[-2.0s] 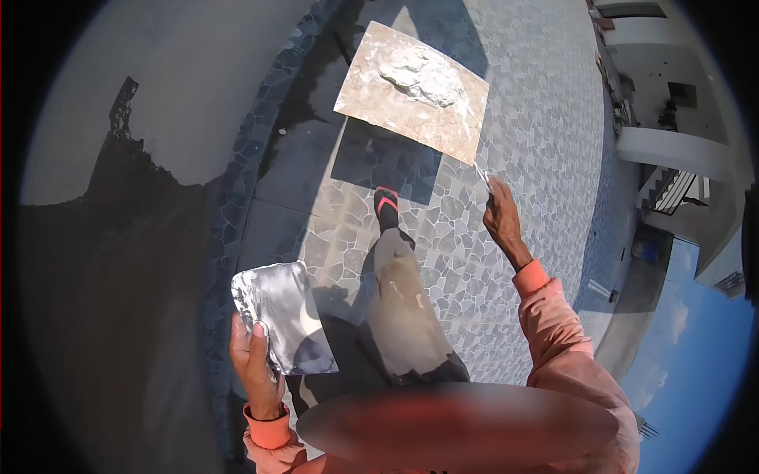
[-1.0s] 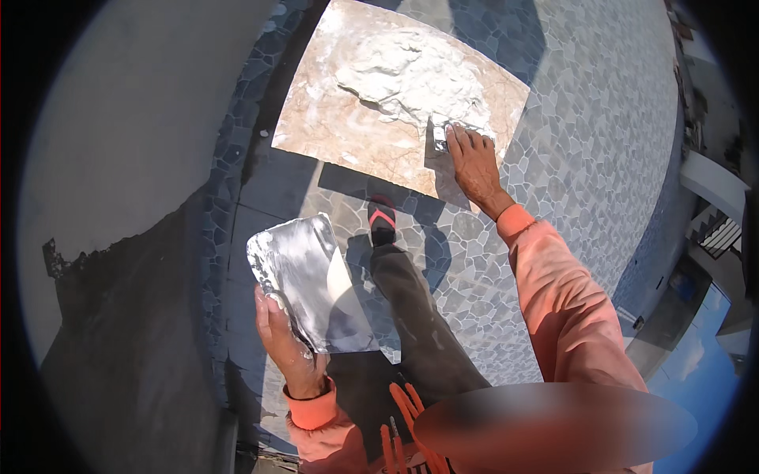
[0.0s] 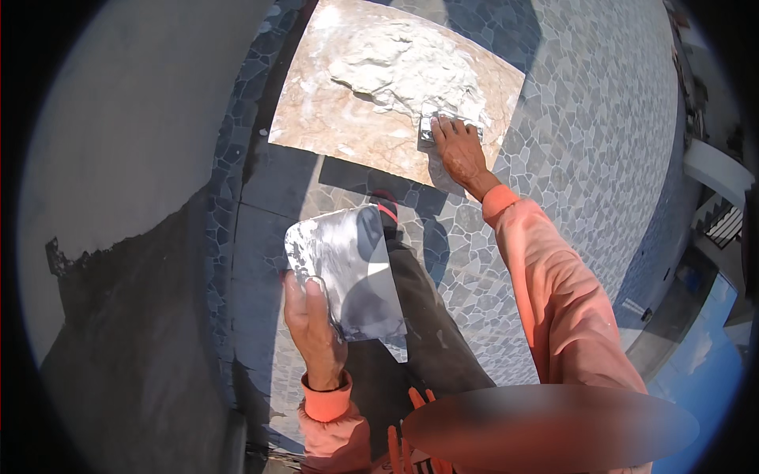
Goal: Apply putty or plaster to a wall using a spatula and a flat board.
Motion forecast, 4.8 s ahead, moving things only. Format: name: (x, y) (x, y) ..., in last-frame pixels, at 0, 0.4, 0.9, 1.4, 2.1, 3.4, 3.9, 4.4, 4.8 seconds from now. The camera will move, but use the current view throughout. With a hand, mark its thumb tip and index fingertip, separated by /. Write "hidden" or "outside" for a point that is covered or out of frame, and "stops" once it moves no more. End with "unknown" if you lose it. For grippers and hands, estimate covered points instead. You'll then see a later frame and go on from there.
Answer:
large metal plate with rounded corner: (346, 271) (351, 271) (345, 269) (318, 274) (332, 177) (384, 140) (370, 166) (374, 162) (369, 155)
small metal putty scraper: (447, 130) (430, 142) (470, 161) (368, 141) (435, 124) (508, 148) (473, 123) (440, 122) (456, 115)
left hand: (313, 284)/(313, 263) (309, 284)/(297, 262) (310, 283)/(312, 265) (283, 285)/(287, 266) (301, 177)/(309, 165) (348, 130)/(354, 123) (332, 163)/(338, 155) (338, 156)/(339, 149) (335, 150)/(340, 141)
right hand: (444, 140)/(438, 119) (436, 155)/(420, 135) (478, 154)/(474, 148) (379, 140)/(380, 140) (447, 126)/(449, 112) (519, 149)/(516, 142) (484, 123)/(485, 117) (452, 120)/(449, 117) (472, 121)/(467, 113)

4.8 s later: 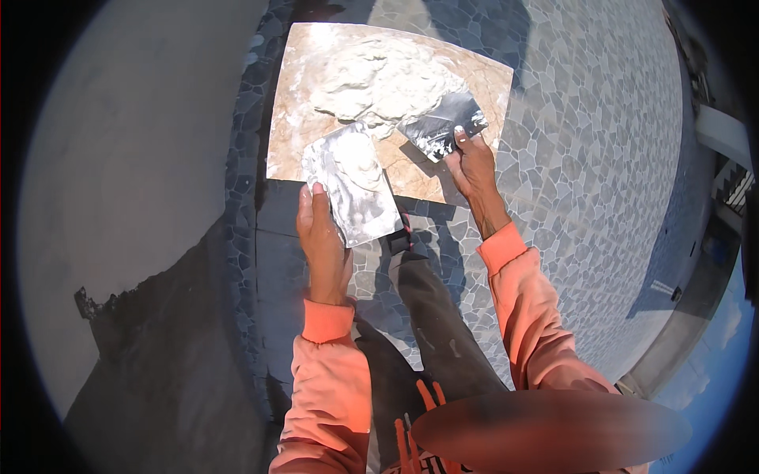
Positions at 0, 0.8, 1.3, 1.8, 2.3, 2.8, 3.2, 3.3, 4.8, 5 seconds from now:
large metal plate with rounded corner: (352, 185) (373, 187) (348, 204) (337, 219) (347, 204) (370, 204) (303, 329) (273, 368) outside outside
small metal putty scraper: (442, 124) (431, 179) (449, 132) (445, 149) (470, 136) (413, 265) (430, 275) (431, 317) outside outside
left hand: (317, 187)/(325, 174) (335, 180)/(345, 166) (312, 207)/(324, 190) (301, 224)/(314, 206) (313, 206)/(326, 187) (324, 209)/(358, 180) (250, 325)/(272, 291) (223, 363)/(237, 332) outside outside
right hand: (459, 129)/(454, 120) (455, 206)/(433, 186) (464, 150)/(444, 137) (456, 162)/(440, 151) (491, 150)/(478, 138) (444, 294)/(418, 294) (460, 297)/(431, 306) (446, 338)/(431, 348) outside outside

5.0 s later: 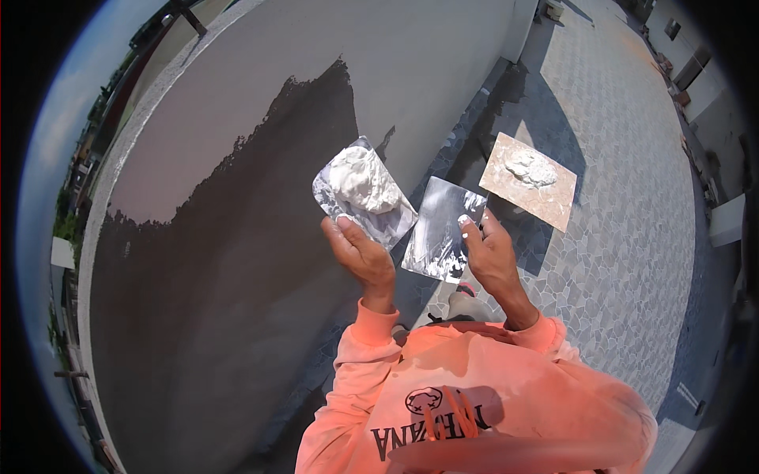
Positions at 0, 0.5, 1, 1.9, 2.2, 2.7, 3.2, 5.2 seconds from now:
large metal plate with rounded corner: (365, 194) (329, 247) (349, 289) (323, 298) (293, 320) (327, 289) stops
small metal putty scraper: (444, 230) (387, 273) (390, 289) (370, 283) (298, 226) (184, 195) (289, 231) (304, 235)
left hand: (342, 219)/(347, 213) (317, 279)/(307, 260) (357, 330)/(342, 292) (311, 321)/(315, 311) (300, 335)/(291, 331) (327, 298)/(319, 293) (338, 298)/(330, 295) (332, 295)/(322, 291)
right hand: (464, 220)/(458, 212) (406, 262)/(401, 261) (399, 274)/(387, 263) (389, 271)/(379, 267) (317, 220)/(307, 203) (219, 197)/(172, 207) (300, 237)/(283, 239) (316, 247)/(302, 247)

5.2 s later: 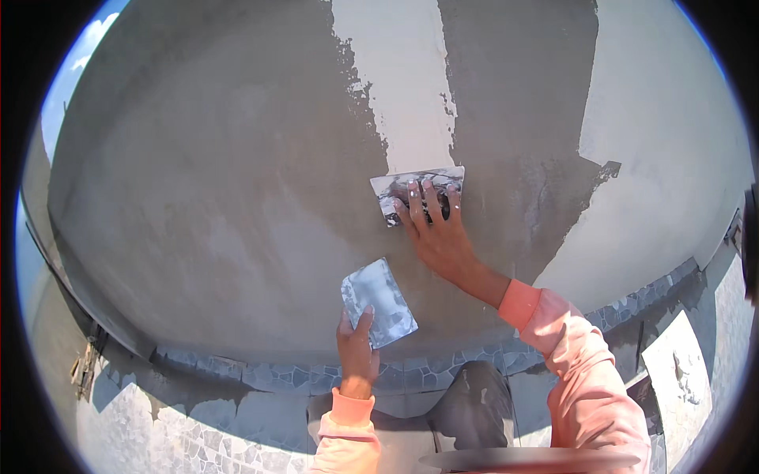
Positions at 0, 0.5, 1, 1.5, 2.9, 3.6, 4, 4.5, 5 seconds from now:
large metal plate with rounded corner: (378, 303) (404, 304) (388, 289) (429, 271) (368, 324) (369, 321) (400, 276) (370, 270) (406, 281)
small metal putty scraper: (417, 194) (446, 216) (444, 292) (450, 302) (428, 15) (438, 241) (389, 325) (462, 315) (481, 200)
left hand: (368, 309)/(363, 296) (380, 307)/(388, 302) (363, 287)/(375, 281) (398, 306)/(392, 286) (355, 335)/(353, 323) (344, 319)/(353, 311) (375, 304)/(388, 297) (360, 291)/(355, 275) (383, 319)/(379, 297)
right hand: (416, 228)/(401, 202) (471, 263)/(454, 235) (479, 317)/(446, 297) (475, 308)/(462, 303) (462, 39)/(416, 13) (457, 273)/(445, 247) (439, 334)/(401, 320) (479, 338)/(471, 325) (514, 190)/(503, 190)

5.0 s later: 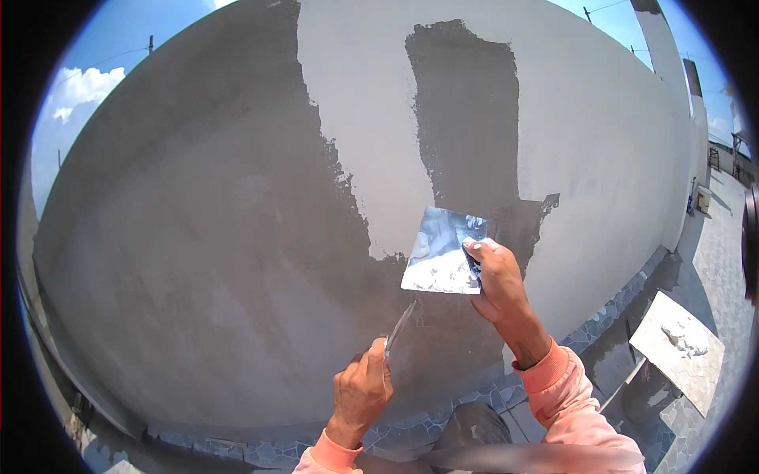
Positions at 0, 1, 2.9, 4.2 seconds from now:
large metal plate with rounded corner: (400, 326) (390, 381) (374, 338) (373, 365)
small metal putty scraper: (446, 251) (443, 249) (404, 355) (416, 26)
left hand: (386, 361)/(381, 342) (379, 388)/(376, 382) (360, 346)/(369, 339) (359, 377)/(357, 365)
right hand: (469, 239)/(461, 241) (451, 261)/(435, 243) (437, 363)/(405, 357) (442, 42)/(423, 22)

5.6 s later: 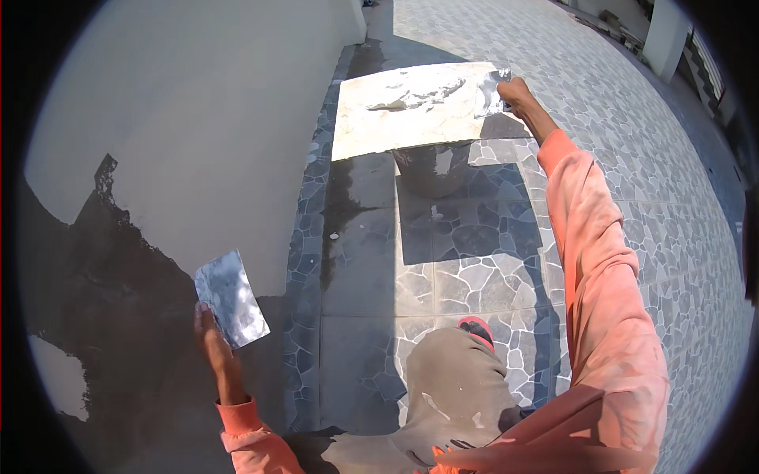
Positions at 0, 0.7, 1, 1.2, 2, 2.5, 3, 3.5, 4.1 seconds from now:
large metal plate with rounded corner: (232, 299) (265, 253) (254, 246) (263, 235) (282, 246) (292, 227) (379, 149) (386, 122) (374, 138)
small metal putty scraper: (497, 92) (483, 83) (474, 90) (455, 84) (478, 114) (454, 92) (445, 63) (420, 110) (450, 82)
left hand: (202, 307)/(206, 297) (229, 261)/(242, 257) (218, 250)/(232, 246) (229, 241)/(243, 236) (251, 252)/(265, 250) (260, 232)/(274, 226) (352, 151)/(362, 148) (362, 117)/(372, 111) (346, 139)/(354, 135)
right hand: (497, 88)/(495, 91) (474, 79)/(478, 84) (472, 80)/(470, 82) (461, 81)/(456, 77) (485, 104)/(484, 110) (463, 89)/(459, 87) (458, 68)/(451, 61) (446, 127)/(421, 104) (477, 83)/(455, 77)

